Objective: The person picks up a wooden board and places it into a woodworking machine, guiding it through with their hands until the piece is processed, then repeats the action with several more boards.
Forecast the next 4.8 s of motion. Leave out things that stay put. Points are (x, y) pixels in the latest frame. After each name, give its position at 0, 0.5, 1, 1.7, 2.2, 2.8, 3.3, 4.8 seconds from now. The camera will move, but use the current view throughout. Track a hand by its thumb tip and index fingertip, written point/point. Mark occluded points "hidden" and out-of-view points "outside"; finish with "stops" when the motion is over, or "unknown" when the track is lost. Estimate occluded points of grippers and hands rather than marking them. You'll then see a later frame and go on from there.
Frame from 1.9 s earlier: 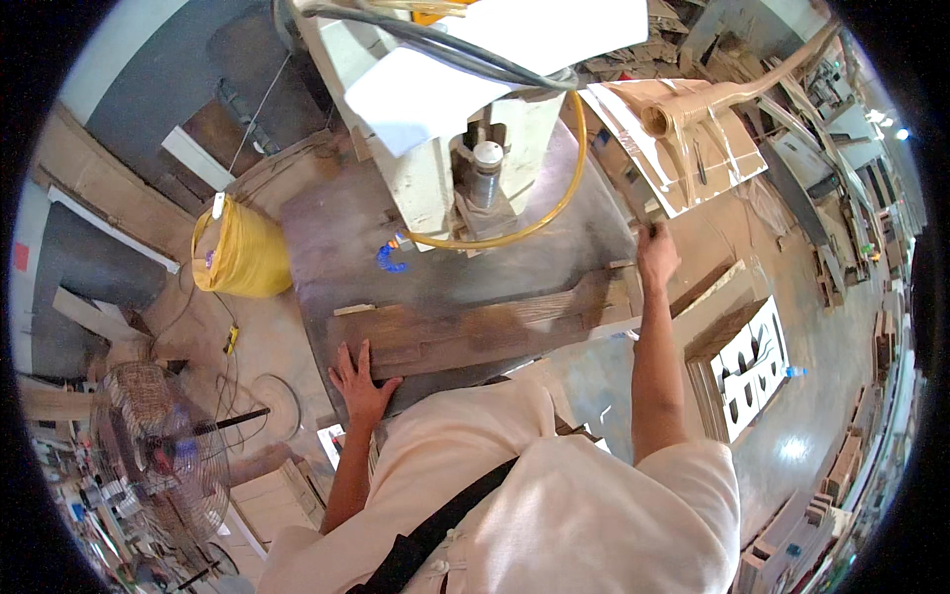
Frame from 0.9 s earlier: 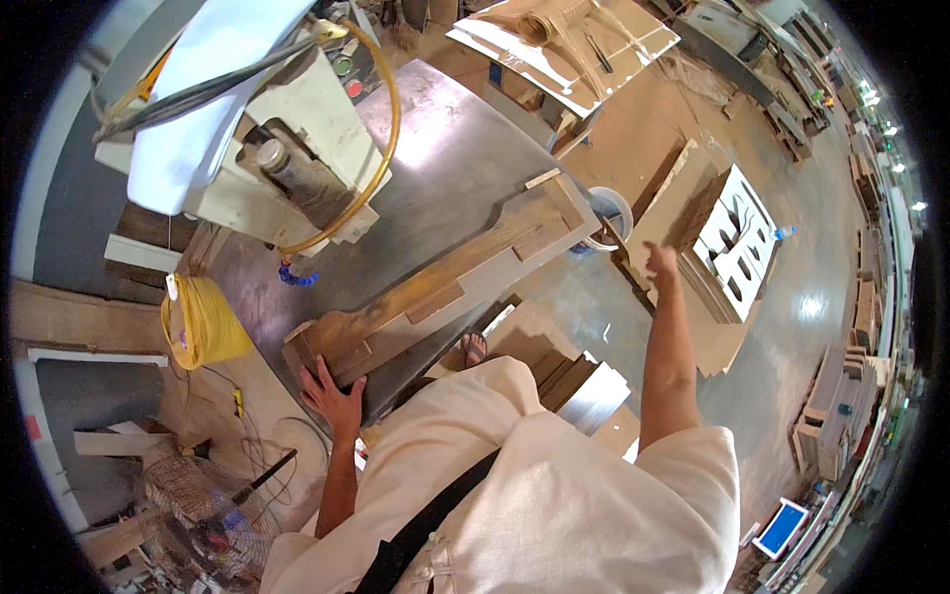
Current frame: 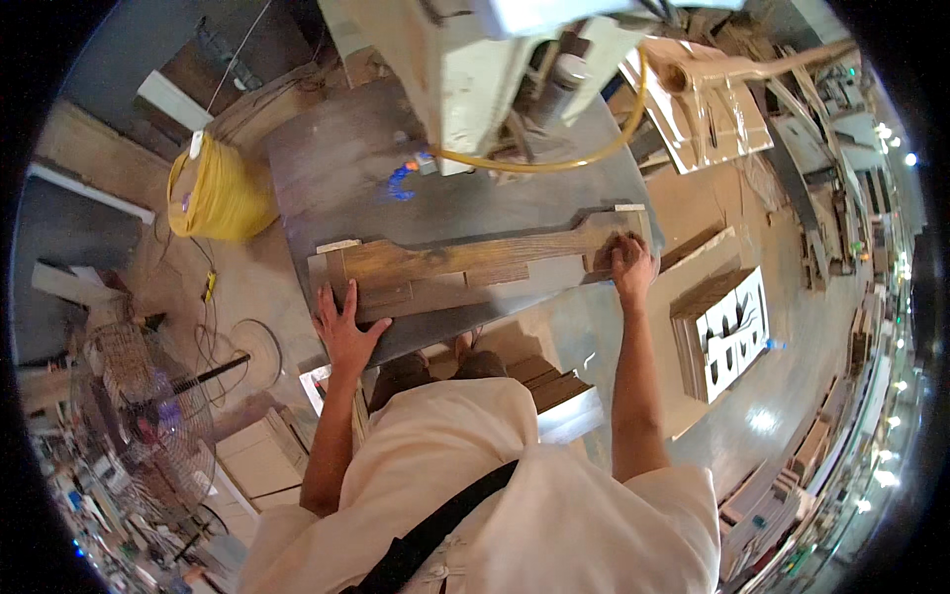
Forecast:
wooden template jig with stop blocks: (487, 284) (405, 293) (410, 293) (425, 303) (450, 308) (477, 318) (483, 315) (470, 270)
contoured brown wooden board: (478, 255) (400, 266) (399, 266) (414, 273) (433, 281) (457, 290) (460, 293) (446, 247)
left hand: (386, 323)/(351, 281) (315, 347)/(280, 317) (343, 374)/(298, 355) (380, 393)/(330, 387) (426, 402)/(374, 403) (469, 414)/(418, 410) (477, 416)/(428, 408) (438, 368)/(385, 355)
right hand: (612, 250)/(620, 236) (496, 255)/(536, 216) (491, 224)/(511, 180) (491, 209)/(500, 160) (507, 192)/(507, 152) (518, 179)/(507, 137) (518, 181)/(507, 143) (530, 132)/(522, 135)

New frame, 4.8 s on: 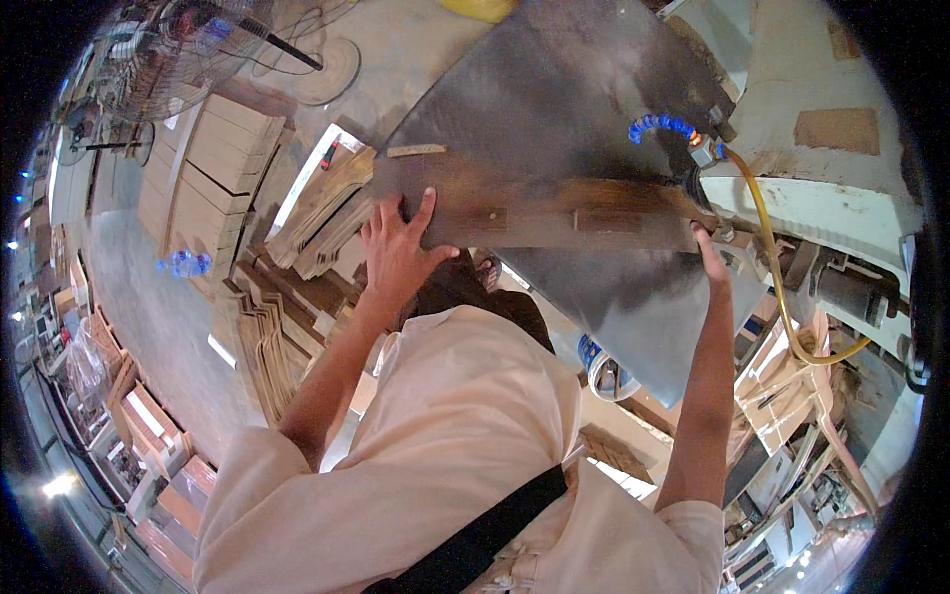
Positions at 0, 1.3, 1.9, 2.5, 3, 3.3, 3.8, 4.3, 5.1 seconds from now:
wooden template jig with stop blocks: (561, 232) (623, 255) (608, 261) (601, 260) (597, 260) (595, 258) (577, 251) (521, 213) (585, 261)
contoured brown wooden board: (572, 196) (655, 259) (640, 266) (635, 263) (629, 267) (627, 265) (608, 258) (553, 208) (540, 333)
left hand: (449, 255)/(433, 193) (600, 152)/(641, 123) (602, 151)/(645, 130) (604, 150)/(647, 130) (604, 150)/(648, 133) (603, 152)/(646, 134) (575, 142)/(610, 118) (489, 142)/(523, 121) (488, 212)/(537, 204)
right hand: (708, 228)/(699, 220) (630, 372)/(647, 401) (594, 382)/(602, 418) (580, 381)/(589, 419) (568, 380)/(578, 419) (564, 381)/(570, 422) (552, 380)/(565, 415) (566, 300)/(603, 329) (523, 323)/(530, 305)

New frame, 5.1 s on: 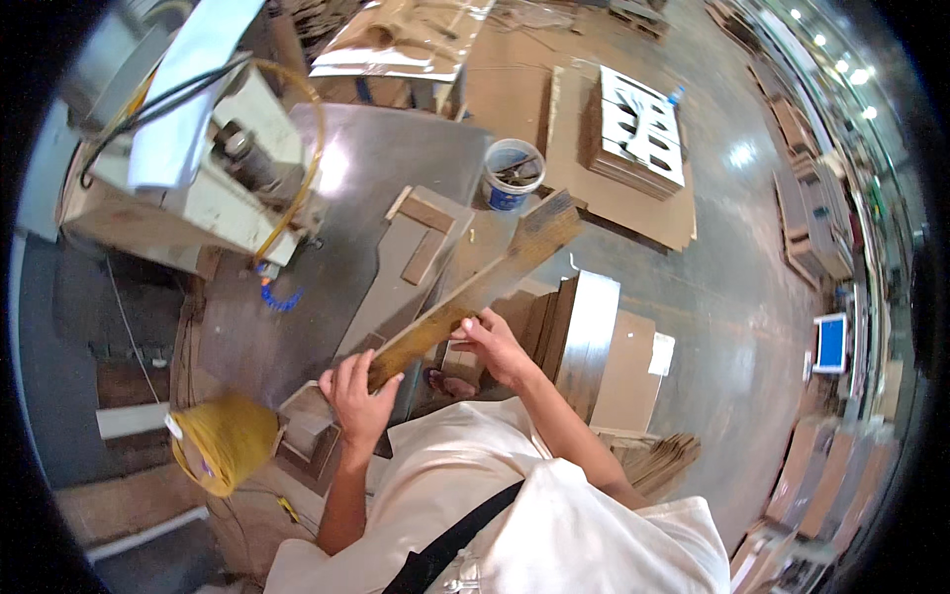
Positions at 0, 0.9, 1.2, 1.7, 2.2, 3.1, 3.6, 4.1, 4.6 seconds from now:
contoured brown wooden board: (468, 301) (606, 335) (605, 343) (632, 397) (619, 474) (642, 492) (640, 487) (651, 487) (651, 487)
left hand: (394, 380)/(370, 353) (510, 358)/(513, 340) (526, 336)/(528, 328) (581, 398)/(583, 388) (498, 375)/(499, 360) (430, 386)/(420, 378) (392, 407)/(385, 398) (404, 423)/(395, 416) (397, 461)/(388, 456)
right hand: (464, 320)/(454, 315) (625, 313)/(611, 307) (620, 325)/(610, 325) (591, 381)/(581, 390) (594, 474)/(600, 482) (603, 502)/(623, 513) (596, 501)/(610, 516) (614, 476)/(634, 486) (519, 410)/(558, 401)

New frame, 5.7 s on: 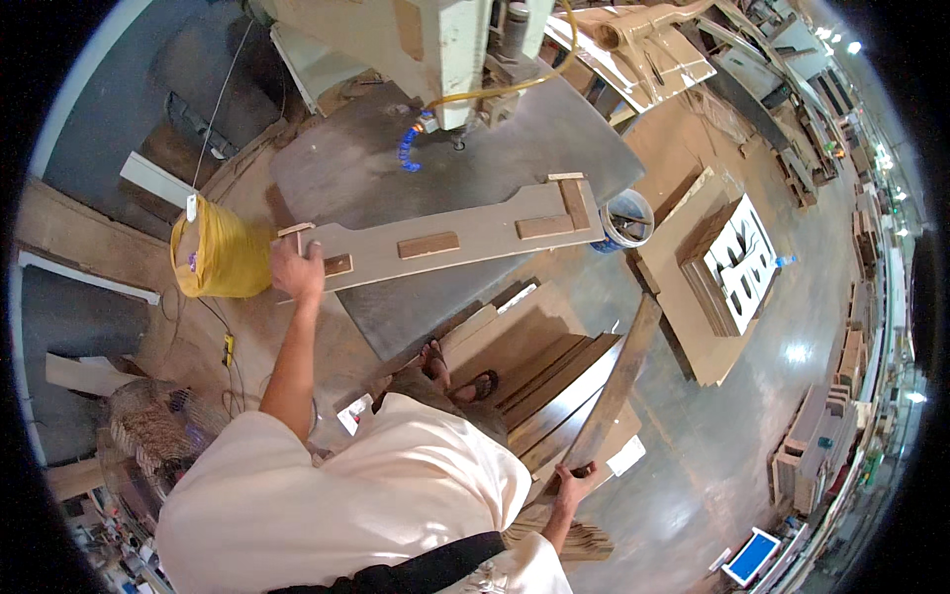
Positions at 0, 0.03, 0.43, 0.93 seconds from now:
wooden template jig with stop blocks: (445, 238) (446, 238) (437, 244) (454, 275)
straight brown wooden board: (613, 394) (619, 389) (614, 318) (499, 251)
left hand: (321, 245)/(295, 236) (315, 244)/(286, 236) (316, 239)/(296, 226) (346, 252)/(338, 245)
right hand: (562, 464)/(588, 460) (566, 466)/(591, 460) (619, 422)/(623, 418) (610, 268)/(618, 259)

